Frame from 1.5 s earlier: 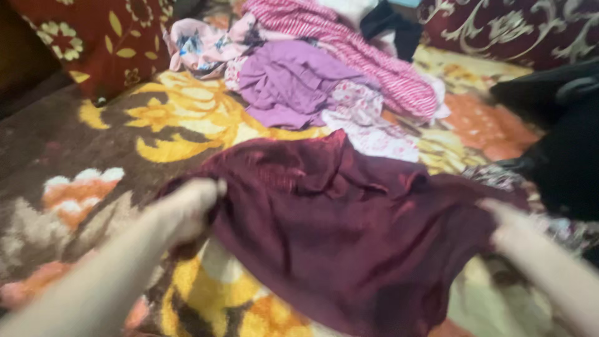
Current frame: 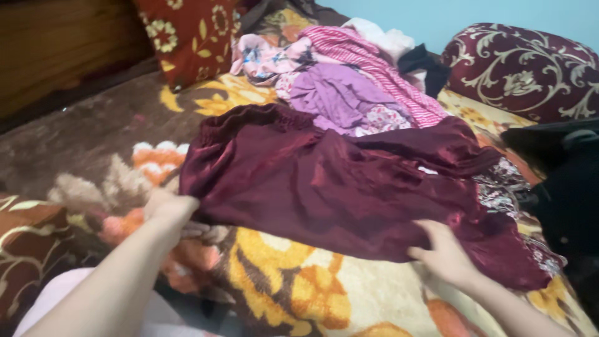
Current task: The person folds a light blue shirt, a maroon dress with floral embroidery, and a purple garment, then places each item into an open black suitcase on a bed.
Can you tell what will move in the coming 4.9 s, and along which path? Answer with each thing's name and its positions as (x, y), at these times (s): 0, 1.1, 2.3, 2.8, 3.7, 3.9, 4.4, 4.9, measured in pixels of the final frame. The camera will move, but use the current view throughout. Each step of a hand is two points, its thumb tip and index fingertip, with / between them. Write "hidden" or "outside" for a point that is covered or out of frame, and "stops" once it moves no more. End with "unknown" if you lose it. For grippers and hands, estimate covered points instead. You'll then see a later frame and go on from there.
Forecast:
maroon embroidered satin garment: (351, 192) (292, 175) (343, 200) (357, 202) (336, 196) (336, 196) (319, 182) (294, 175)
left hand: (198, 204)/(192, 191) (132, 119)/(120, 103) (387, 271)/(384, 235) (384, 266)/(393, 231) (339, 242)/(335, 210) (290, 202)/(283, 182) (230, 164)/(222, 155) (215, 154)/(202, 147)
right hand: (410, 249)/(415, 219) (323, 238)/(314, 221) (529, 284)/(511, 279) (570, 265)/(568, 269) (528, 278)/(535, 259) (450, 239)/(445, 225) (298, 118)/(289, 105) (278, 84)/(285, 85)

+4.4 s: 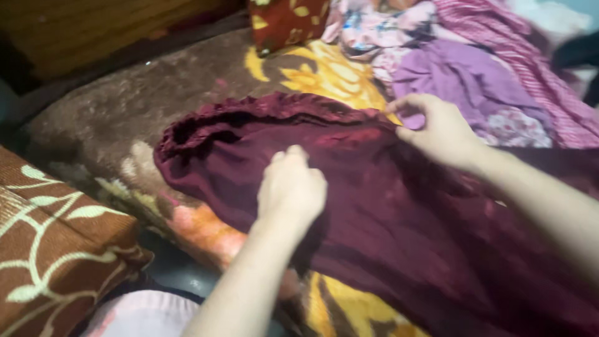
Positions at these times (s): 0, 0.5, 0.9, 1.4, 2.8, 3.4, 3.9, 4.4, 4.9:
maroon embroidered satin garment: (412, 220) (376, 195) (344, 213) (371, 188) (356, 195) (402, 233) (402, 233) (364, 239) (383, 245)
left hand: (309, 175)/(301, 159) (293, 157)/(280, 143) (271, 81)/(301, 113) (258, 87)/(258, 54) (173, 100)/(173, 87) (350, 248)/(365, 208) outside outside outside/(501, 323)
right hand: (403, 131)/(395, 111) (383, 79)/(390, 81) (308, 111)/(309, 98) (426, 149)/(431, 139) (535, 336)/(505, 307) outside/(530, 326) outside (571, 252)/(577, 234) outside

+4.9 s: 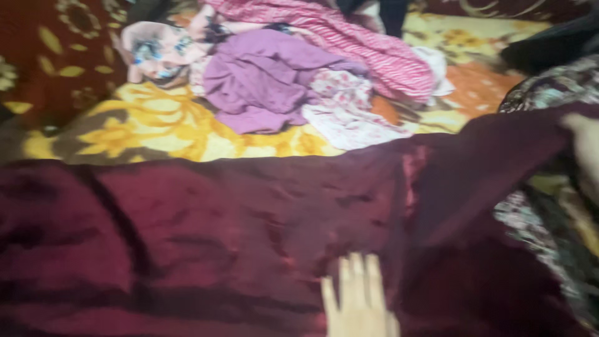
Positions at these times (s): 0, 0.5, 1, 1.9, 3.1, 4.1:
maroon embroidered satin garment: (262, 239) (285, 226) (327, 236) (283, 234) (198, 227) (202, 213)
left hand: (389, 308)/(366, 254) (338, 310)/(351, 267) outside/(412, 332) outside/(466, 287) (236, 258)/(196, 241) (207, 261)/(204, 257)
right hand: (548, 118)/(549, 109) outside outside (594, 226)/(572, 216) (393, 243)/(411, 203) (275, 127)/(281, 123)

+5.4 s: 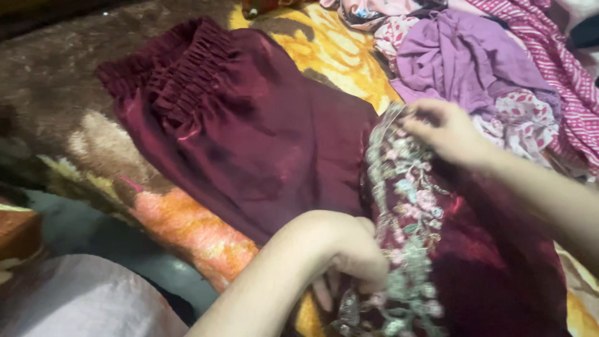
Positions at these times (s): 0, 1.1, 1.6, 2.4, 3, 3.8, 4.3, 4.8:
maroon embroidered satin garment: (328, 168) (322, 181) (414, 230) (436, 278) (435, 255) (377, 180) (371, 189) (412, 223)
left hand: (383, 289)/(373, 279) outside/(401, 246) outside/(512, 334) outside outside (365, 251)/(332, 252) (374, 238)/(343, 226) (456, 308)/(446, 256)
right hand: (406, 123)/(405, 117) (504, 255)/(490, 239) outside outside outside (428, 265)/(422, 240) (394, 300)/(382, 272) outside/(452, 320)

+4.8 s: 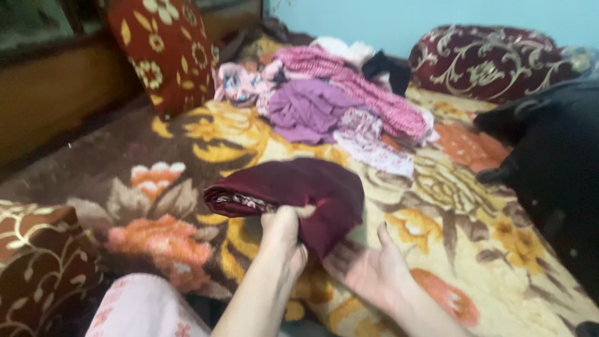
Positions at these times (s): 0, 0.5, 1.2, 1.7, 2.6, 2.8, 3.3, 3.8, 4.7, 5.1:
maroon embroidered satin garment: (295, 192) (439, 186) (464, 133) outside outside outside outside outside outside outside
left hand: (309, 208)/(302, 192) (415, 165)/(426, 156) (409, 123)/(409, 111) (571, 38)/(557, 24) outside outside outside outside outside outside
right hand: (380, 218)/(331, 229) (454, 221)/(436, 210) (549, 126)/(527, 120) outside outside outside outside outside outside outside

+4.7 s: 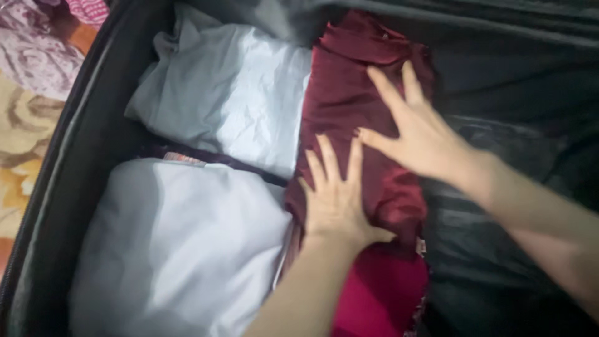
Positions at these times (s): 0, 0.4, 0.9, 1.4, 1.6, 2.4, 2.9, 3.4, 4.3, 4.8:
maroon embroidered satin garment: (360, 136) (374, 148) (379, 130) (390, 127) (390, 127) (390, 127) hidden hidden hidden hidden
left hand: (390, 243)/(351, 132) (358, 226)/(348, 136) (344, 200)/(347, 137) (366, 238)/(340, 163) (330, 195)/(301, 123) outside outside outside outside outside
right hand: (363, 139)/(373, 71) (354, 135)/(374, 86) (368, 150)/(395, 97) (371, 201)/(382, 145) (340, 189)/(343, 135) outside outside outside outside outside

